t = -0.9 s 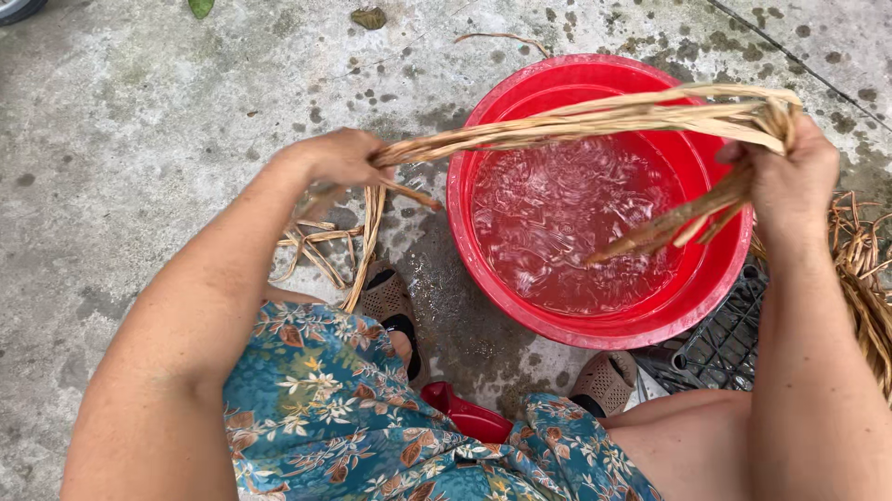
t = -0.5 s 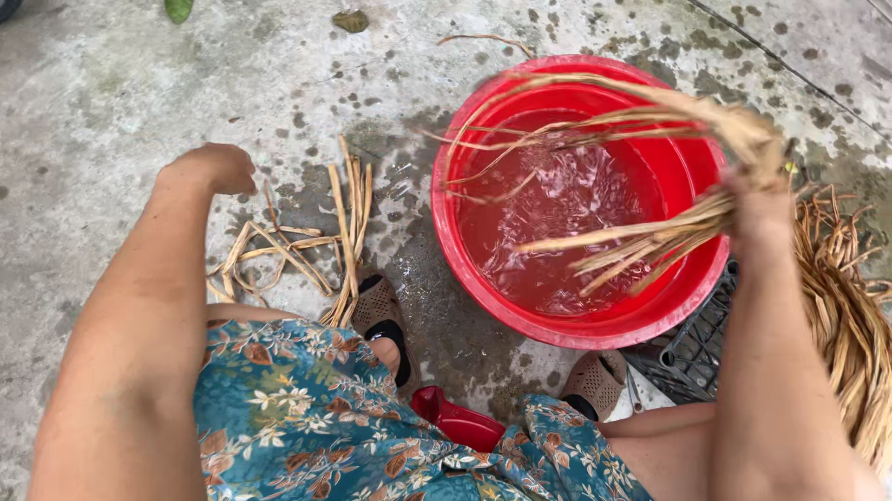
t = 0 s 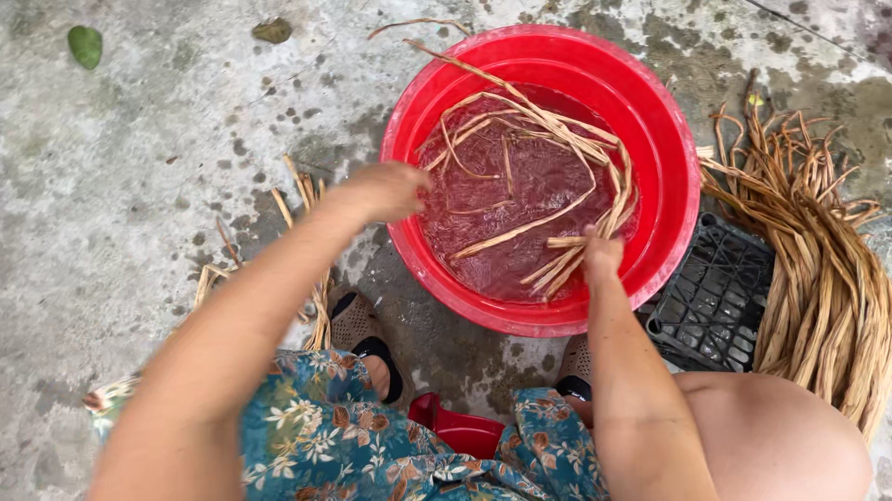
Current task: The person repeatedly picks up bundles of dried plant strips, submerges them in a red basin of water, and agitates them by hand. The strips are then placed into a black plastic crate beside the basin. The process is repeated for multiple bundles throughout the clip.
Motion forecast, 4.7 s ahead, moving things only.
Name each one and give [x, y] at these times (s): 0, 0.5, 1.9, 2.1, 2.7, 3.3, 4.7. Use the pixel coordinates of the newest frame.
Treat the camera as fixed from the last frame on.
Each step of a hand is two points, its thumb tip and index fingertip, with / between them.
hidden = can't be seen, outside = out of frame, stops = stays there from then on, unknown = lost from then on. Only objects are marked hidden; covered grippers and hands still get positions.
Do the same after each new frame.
small bundle of dried plant strips: [592, 153] [585, 167] [573, 184] [577, 184] [569, 176] [578, 179] [500, 207]
left hand: [416, 207]/[429, 189] [488, 238]/[484, 236] [516, 258]/[508, 268] [510, 271]/[501, 269] [528, 250]/[524, 257] [524, 296]/[512, 290] [362, 202]/[363, 207]
right hand: [584, 211]/[613, 220] [554, 237]/[555, 236] [496, 268]/[494, 266] [498, 278]/[495, 269] [480, 283]/[469, 273] [565, 204]/[560, 199] [625, 201]/[613, 192]

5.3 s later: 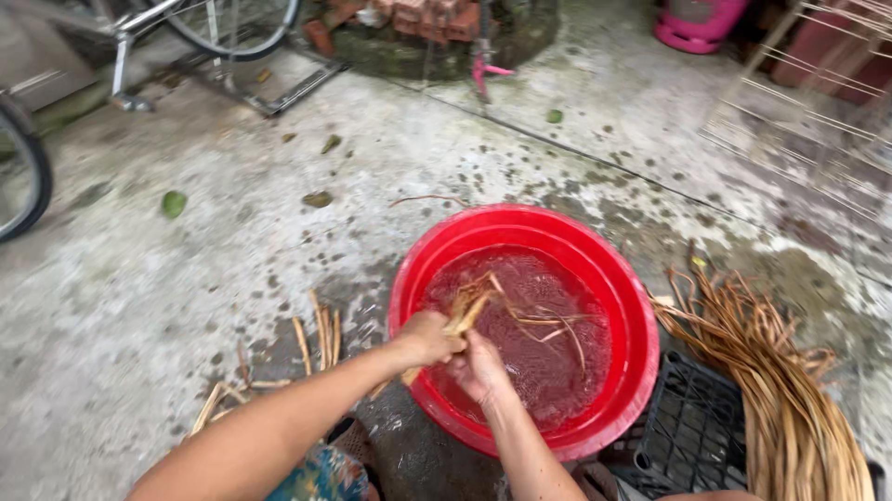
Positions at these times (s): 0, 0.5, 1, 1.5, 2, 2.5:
small bundle of dried plant strips: [477, 295] [438, 273] [457, 287] [482, 307] stops
left hand: [466, 346]/[454, 349] [365, 282]/[365, 289] [429, 309]/[427, 306] [454, 340]/[446, 327] [446, 348]/[433, 340] [416, 334]/[417, 330]
right hand: [467, 322]/[452, 328] [598, 342]/[592, 343] [474, 314]/[448, 326] [458, 334]/[448, 346] [454, 339]/[446, 340] [543, 328]/[537, 325]

